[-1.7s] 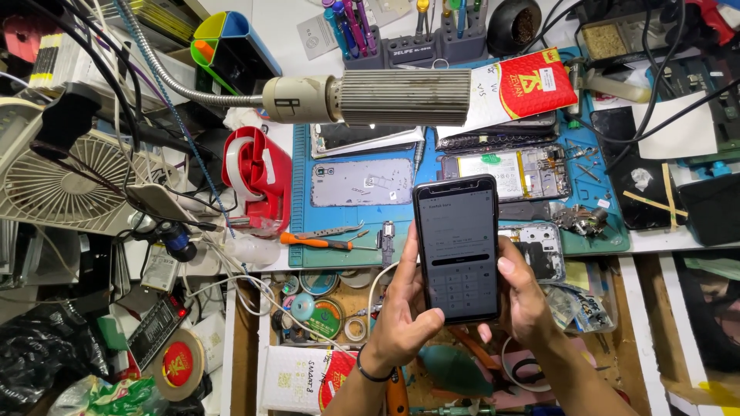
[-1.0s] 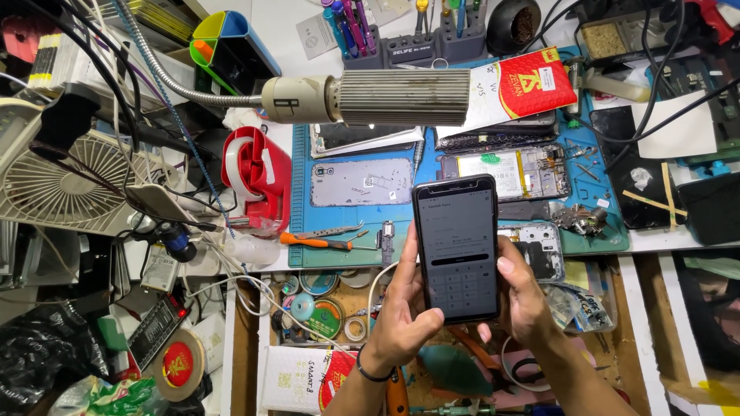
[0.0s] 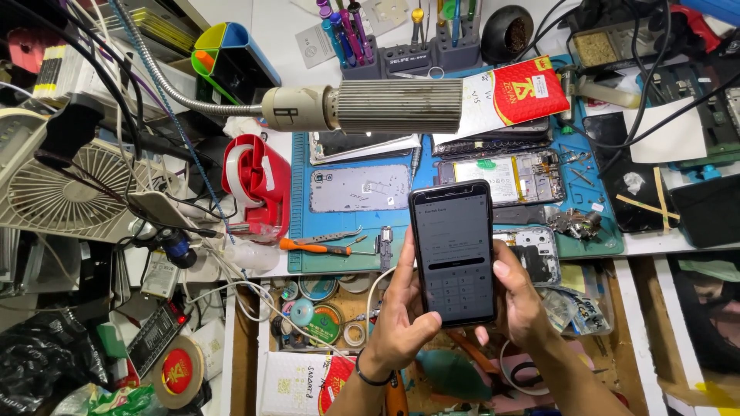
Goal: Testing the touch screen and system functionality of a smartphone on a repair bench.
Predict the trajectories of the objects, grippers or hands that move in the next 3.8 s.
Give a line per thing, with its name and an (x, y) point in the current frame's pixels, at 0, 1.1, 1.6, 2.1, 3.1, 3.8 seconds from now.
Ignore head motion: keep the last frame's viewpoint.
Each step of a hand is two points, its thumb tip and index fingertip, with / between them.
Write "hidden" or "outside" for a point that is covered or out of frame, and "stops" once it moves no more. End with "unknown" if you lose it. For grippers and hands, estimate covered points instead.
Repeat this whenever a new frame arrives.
black smartphone with lit screen: (454, 255) (448, 256) (430, 274) (439, 258) (445, 256) (447, 255)
left hand: (437, 309)/(413, 229) (435, 284)/(411, 229) (404, 247)/(390, 217) (415, 296)/(419, 230) (429, 314)/(401, 227) (433, 310)/(405, 224)
right hand: (493, 263)/(459, 250) (486, 264)/(452, 249) (473, 280)/(437, 259) (480, 260)/(444, 242) (480, 296)/(455, 240) (484, 284)/(456, 245)

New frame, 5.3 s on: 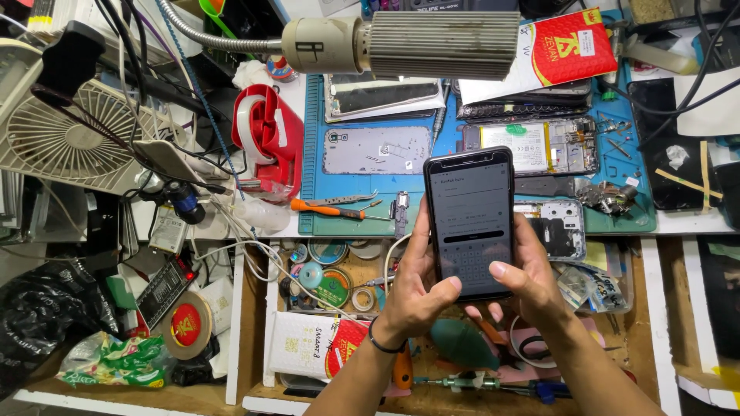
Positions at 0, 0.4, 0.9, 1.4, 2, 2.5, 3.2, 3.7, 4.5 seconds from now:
black smartphone with lit screen: (471, 225) (468, 226) (470, 224) (480, 233) (482, 234) (482, 233) (463, 225) (462, 224) (510, 257)
left hand: (457, 278)/(427, 196) (456, 264)/(424, 196) (456, 282)/(430, 191) (460, 285)/(439, 203) (458, 288)/(441, 202) (456, 288)/(440, 202) (449, 284)/(419, 199) (447, 283)/(419, 198) (476, 308)/(483, 217)
right hand: (495, 272)/(481, 219) (507, 267)/(478, 219) (518, 259)/(480, 217) (511, 247)/(489, 223) (508, 249)/(487, 221) (504, 243)/(487, 214) (511, 239)/(470, 217) (510, 234)/(474, 210) (551, 222)/(545, 209)

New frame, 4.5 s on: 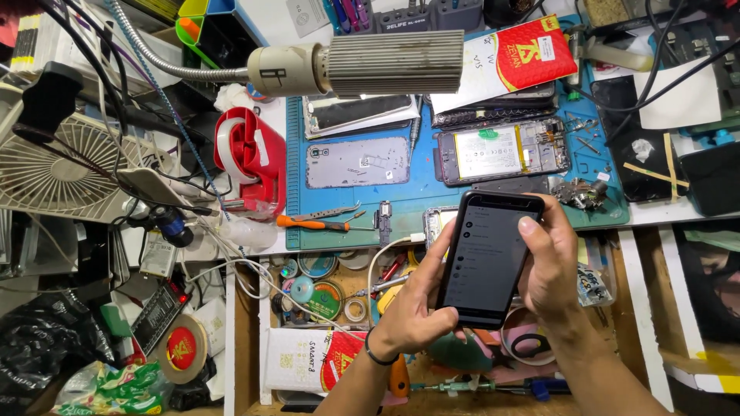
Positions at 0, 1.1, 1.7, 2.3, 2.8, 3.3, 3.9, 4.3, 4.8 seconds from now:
black smartphone with lit screen: (487, 259) (442, 228) (444, 229) (470, 244) (479, 250) (436, 228) stops
left hand: (456, 311)/(457, 222) (432, 276)/(398, 200) (433, 277)/(400, 204) (446, 295)/(429, 210) (452, 303)/(444, 216) (421, 289)/(390, 198) (431, 293)/(389, 197) (438, 292)/(388, 197) (443, 299)/(389, 202)
right hand: (524, 222)/(518, 210) (470, 285)/(452, 215) (484, 258)/(454, 203) (513, 235)/(492, 197) (532, 226)/(509, 207) (486, 268)/(448, 206) (497, 265)/(456, 210) (496, 260)/(459, 205) (479, 257)/(454, 207)

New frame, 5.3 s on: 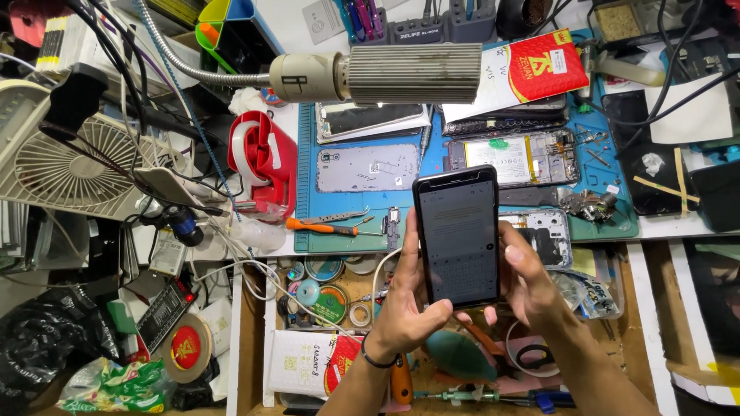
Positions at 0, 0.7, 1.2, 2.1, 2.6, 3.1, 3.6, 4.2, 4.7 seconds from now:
left hand: (449, 298)/(411, 209) (443, 298)/(407, 208) (464, 291)/(402, 210) (501, 309)/(411, 237) (500, 304)/(412, 234) (502, 305)/(414, 233) (501, 297)/(411, 223) (498, 300)/(417, 221) (492, 296)/(412, 223)
right hand: (503, 247)/(462, 224) (500, 240)/(462, 226) (510, 245)/(469, 231) (516, 251)/(476, 219) (516, 251)/(476, 218) (518, 253)/(480, 218) (519, 254)/(476, 222) (515, 248)/(481, 223) (508, 249)/(470, 223)

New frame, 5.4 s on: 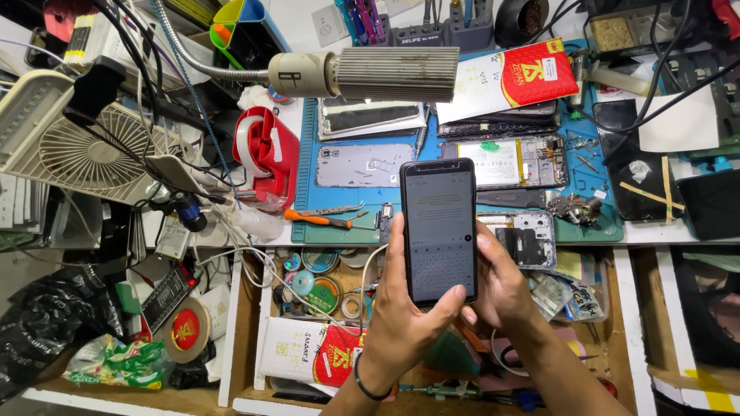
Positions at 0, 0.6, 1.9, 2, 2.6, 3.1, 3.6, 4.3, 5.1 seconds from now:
black smartphone with lit screen: (439, 233) (417, 256) (434, 238) (438, 236) (442, 237) (418, 245) (322, 214) hidden hidden
left hand: (459, 287)/(394, 215) (365, 220)/(368, 202) (416, 290)/(386, 200) (449, 295)/(388, 215) (463, 293)/(391, 215) (448, 289)/(367, 216) (335, 256)/(285, 184) (350, 133)/(335, 138) (363, 133)/(390, 60)
right hand: (476, 237)/(442, 216) (464, 253)/(426, 237) (473, 247)/(443, 226) (477, 248)/(449, 225) (481, 248)/(455, 221) (451, 282)/(410, 260) (415, 293)/(403, 281) (408, 314)/(405, 279) (407, 302)/(398, 279)

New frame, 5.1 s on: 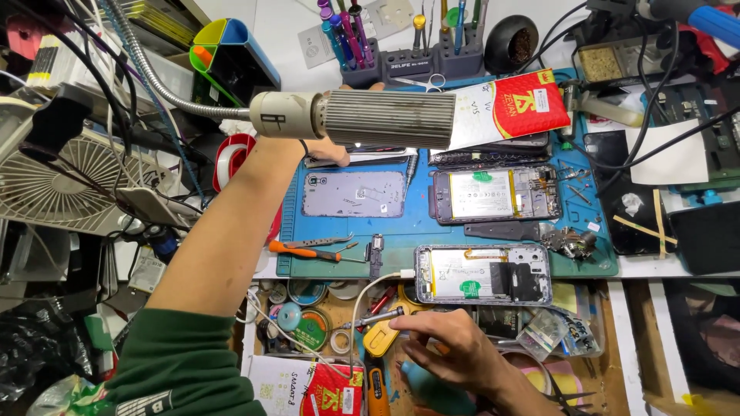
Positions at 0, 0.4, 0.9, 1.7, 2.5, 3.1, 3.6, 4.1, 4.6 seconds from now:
black smartphone with lit screen: hidden hidden hidden (369, 139) (451, 266) (431, 274) (434, 277) (431, 280) (420, 294)
left hand: (353, 159)/(381, 86) (333, 154)/(365, 104) (359, 155)/(372, 77) (343, 155)/(325, 153) (466, 333)/(410, 240) (397, 313)/(378, 221) (402, 317)/(384, 219) (420, 303)/(378, 215) (363, 256)/(450, 225)
right hand: (403, 344)/(393, 322) (408, 344)/(396, 326) (407, 339)/(397, 326) (403, 346)/(392, 335) (485, 269)/(453, 236) (475, 288)/(448, 243) (477, 292)/(452, 246) (476, 296)/(450, 249) (462, 287)/(432, 264)

